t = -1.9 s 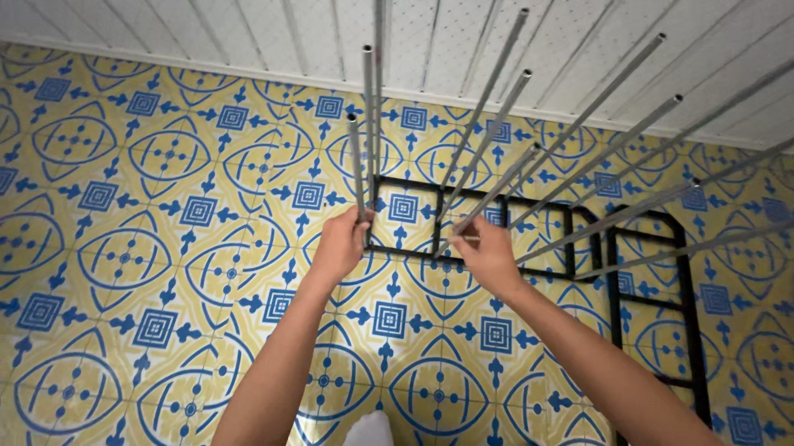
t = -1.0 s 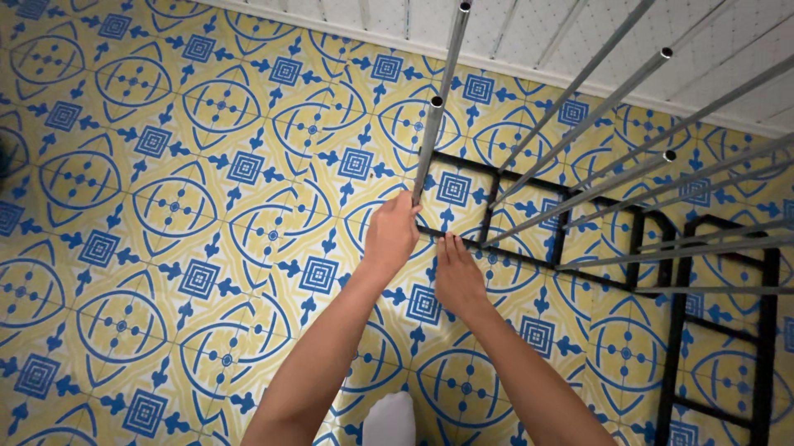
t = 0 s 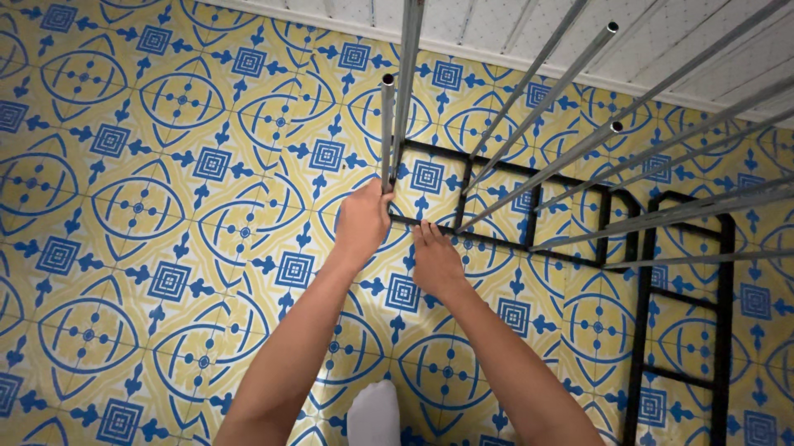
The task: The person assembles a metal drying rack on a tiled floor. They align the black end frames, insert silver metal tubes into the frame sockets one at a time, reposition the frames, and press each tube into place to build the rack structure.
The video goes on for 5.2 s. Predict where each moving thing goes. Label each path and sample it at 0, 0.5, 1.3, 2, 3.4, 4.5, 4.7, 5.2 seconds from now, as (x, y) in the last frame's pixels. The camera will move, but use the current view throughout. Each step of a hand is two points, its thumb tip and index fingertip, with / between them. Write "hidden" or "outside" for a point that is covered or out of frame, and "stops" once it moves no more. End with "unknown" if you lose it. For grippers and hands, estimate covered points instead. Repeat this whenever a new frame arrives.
silver metal tube: (670, 218) (670, 218) (670, 218) (670, 218) (670, 218) (644, 194) (637, 196) (630, 194)
left hand: (391, 193)/(387, 191) (406, 221)/(392, 203) (482, 217)/(488, 214) (488, 224)/(486, 211) (483, 268)/(479, 252) (588, 229)/(593, 219) (580, 229)/(584, 223) (568, 229)/(580, 219)
right hand: (423, 262)/(418, 225) (472, 278)/(467, 253) (478, 274)/(489, 238) (488, 272)/(489, 240) (511, 295)/(508, 282) (563, 285)/(561, 247) (568, 286)/(562, 249) (570, 286)/(561, 248)

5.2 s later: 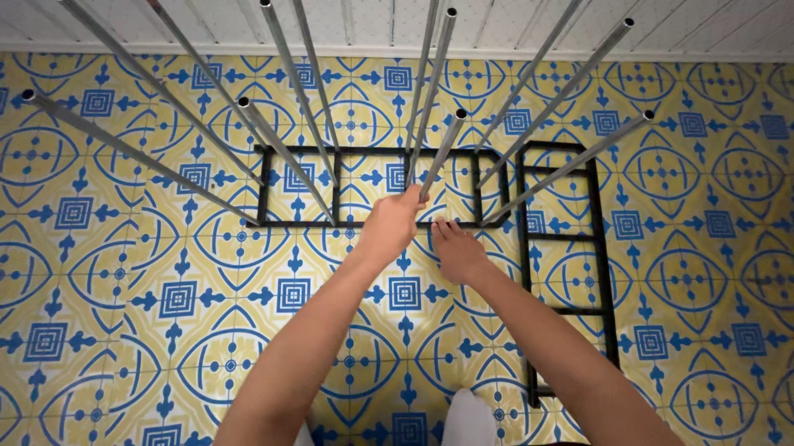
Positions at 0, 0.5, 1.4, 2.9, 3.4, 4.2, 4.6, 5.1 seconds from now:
silver metal tube: (437, 166) (437, 163) (440, 168) (454, 184) (453, 161) (455, 172) (451, 173) (426, 169)
left hand: (412, 207)/(420, 196) (420, 214)/(421, 197) (427, 207)/(419, 201) (370, 249)/(371, 223) (374, 250)/(372, 226) (375, 249)/(374, 224) (375, 249)/(375, 222) (395, 268)/(402, 245)
right hand: (448, 258)/(436, 223) (446, 260)/(436, 224) (445, 261)/(436, 226) (423, 221)/(416, 213) (416, 213)/(417, 209) (427, 226)/(421, 213) (415, 218)/(419, 209) (500, 236)/(515, 227)

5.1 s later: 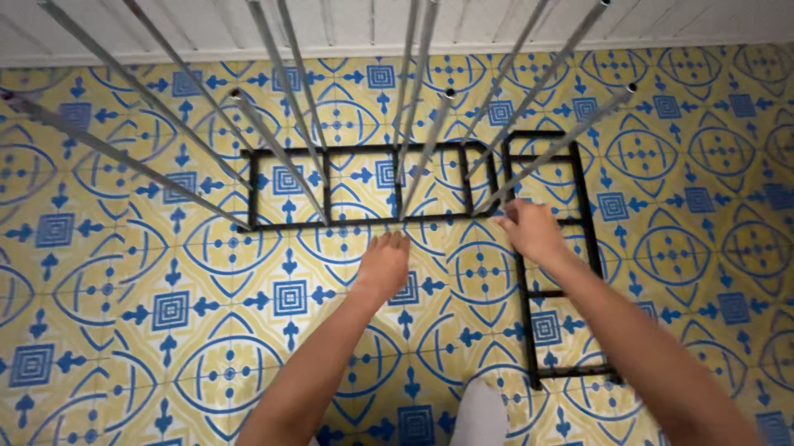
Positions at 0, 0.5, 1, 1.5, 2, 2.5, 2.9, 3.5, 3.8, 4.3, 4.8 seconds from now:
silver metal tube: (555, 150) (578, 136) (591, 134) (584, 135) (588, 135) (580, 133) (582, 134) (579, 138) (581, 141) (574, 139) (572, 138)
left hand: (400, 262)/(405, 239) (439, 247)/(445, 218) (434, 247)/(437, 217) stops
right hand: (500, 222)/(513, 213) (497, 198)/(497, 186) (496, 196)/(493, 192) (495, 200)/(491, 194) (496, 199)/(495, 195) (496, 201)/(492, 194) (495, 201)/(492, 195) stops

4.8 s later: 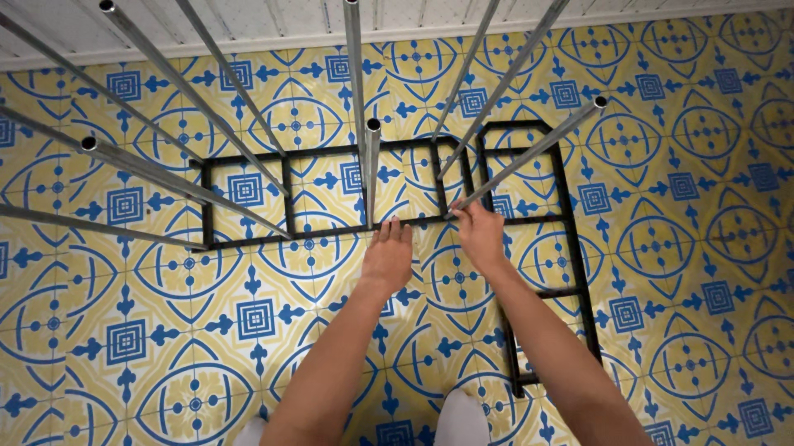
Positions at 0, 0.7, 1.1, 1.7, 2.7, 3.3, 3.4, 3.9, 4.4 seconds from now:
black ladder-shaped end frame: (533, 248) (533, 248) (533, 248) (544, 256) (495, 243) (363, 272) (353, 273) (303, 288) (207, 244)
silver metal tube: (524, 159) (526, 156) (527, 157) (558, 178) stops
left hand: (400, 257)/(404, 225) (400, 255)/(404, 223) (402, 259)/(405, 224) (408, 257)/(412, 227) (473, 246)/(472, 234) (337, 263)/(338, 245) (320, 267)/(323, 246) (256, 293)/(249, 275) (109, 297)/(97, 286)
right hand: (459, 208)/(456, 203) (459, 209)/(455, 203) (456, 211)/(460, 203) (494, 263)/(506, 246) (485, 213)/(485, 212) (438, 276)/(446, 256) (421, 281)/(429, 251) (333, 291)/(347, 270) (233, 277)/(218, 241)

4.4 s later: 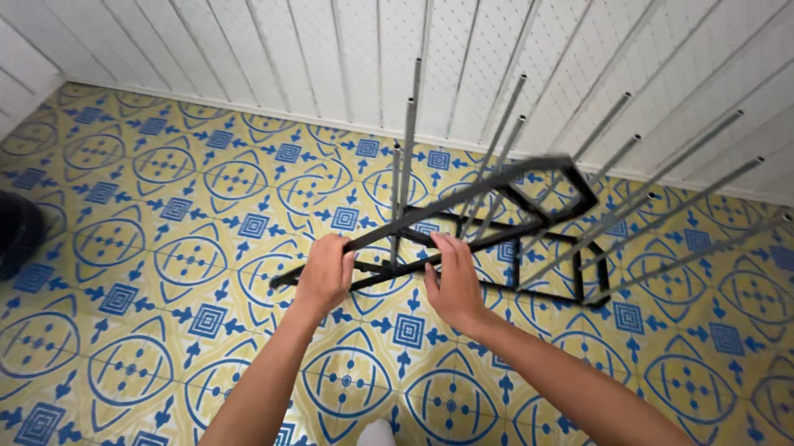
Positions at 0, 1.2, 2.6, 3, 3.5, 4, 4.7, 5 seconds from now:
black end frame fitted with tubes: (502, 254) (502, 254) (502, 254) (502, 254) (502, 254) (512, 238) (563, 236) (618, 223)
black ladder-shaped end frame: (440, 229) (334, 218) (359, 260) stops
silver metal tube: (396, 204) (396, 204) (396, 204) (396, 204) (396, 204) (396, 204) (406, 207) (442, 239)
silver metal tube: (486, 213) (486, 213) (486, 213) (486, 213) (486, 213) (486, 213) (465, 189) (471, 200)
silver metal tube: (586, 242) (586, 242) (586, 242) (586, 242) (586, 242) (574, 218) (541, 167) (539, 165)
silver metal tube: (686, 259) (686, 259) (686, 259) (686, 259) (686, 259) (686, 259) (683, 148) (684, 113)
left hand: (350, 252)/(348, 242) (288, 249)/(291, 250) (396, 268)/(397, 254) (448, 279)/(450, 274) (526, 276)/(524, 255) (532, 263)/(533, 260) (569, 236)/(568, 232) (583, 217)/(577, 209)
right hand: (428, 265)/(434, 235) (364, 271)/(376, 232) (436, 309)/(429, 291) (544, 329)/(537, 311) (551, 307)/(555, 302) (546, 296)/(542, 296) (580, 266)/(588, 265) (624, 252)/(642, 248)

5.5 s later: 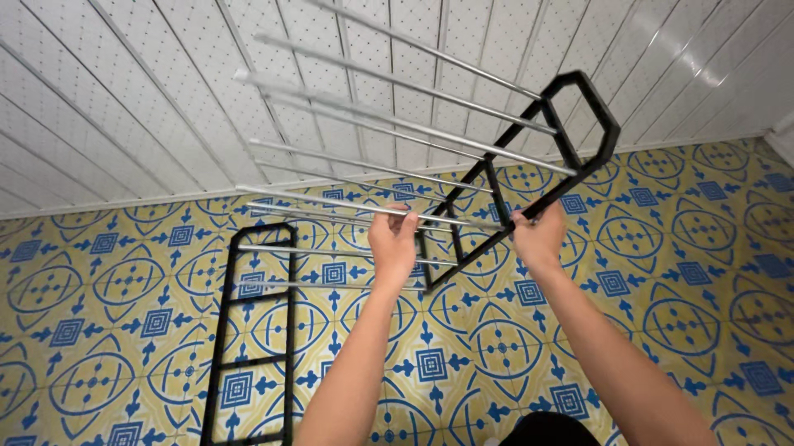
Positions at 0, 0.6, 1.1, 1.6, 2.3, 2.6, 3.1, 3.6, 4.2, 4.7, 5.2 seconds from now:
black end frame fitted with tubes: (511, 186) (514, 167) (513, 163) (529, 160) (537, 161) (539, 161) (470, 196) stops
black ladder-shaped end frame: (256, 330) (256, 330) (256, 330) (256, 330) (256, 330) (256, 330) (256, 330) (248, 310) (267, 307) (266, 304) (211, 261)
silver metal tube: (325, 286) (382, 278) (386, 276) (406, 295) (414, 296) (413, 297) (410, 287) stops
silver metal tube: (347, 255) (381, 259) (383, 257) (406, 272) (414, 274) (412, 276) (400, 264) stops
silver metal tube: (372, 208) (379, 229) (376, 233) (403, 240) (419, 239) (422, 239) (407, 232) stops
silver metal tube: (407, 124) (380, 175) (372, 179) (408, 181) (432, 175) (445, 174) (414, 178) stops
left hand: (412, 216)/(406, 210) (380, 230)/(383, 232) (377, 231)/(381, 236) (398, 239)/(408, 249) (383, 265)/(389, 273) (330, 306)/(326, 305) (258, 328)/(256, 325) (218, 340)/(202, 327) (233, 319)/(226, 324) (223, 304)/(226, 307) (184, 305)/(189, 299)
right hand: (517, 212)/(530, 207) (513, 208)/(527, 200) (503, 217)/(508, 210) (526, 209)/(546, 196) (391, 255)/(383, 245) (334, 274)/(320, 258) (264, 314)/(247, 306) (282, 327)/(290, 306) (298, 322)/(311, 304) (299, 321)/(307, 304) (212, 235)/(217, 239)

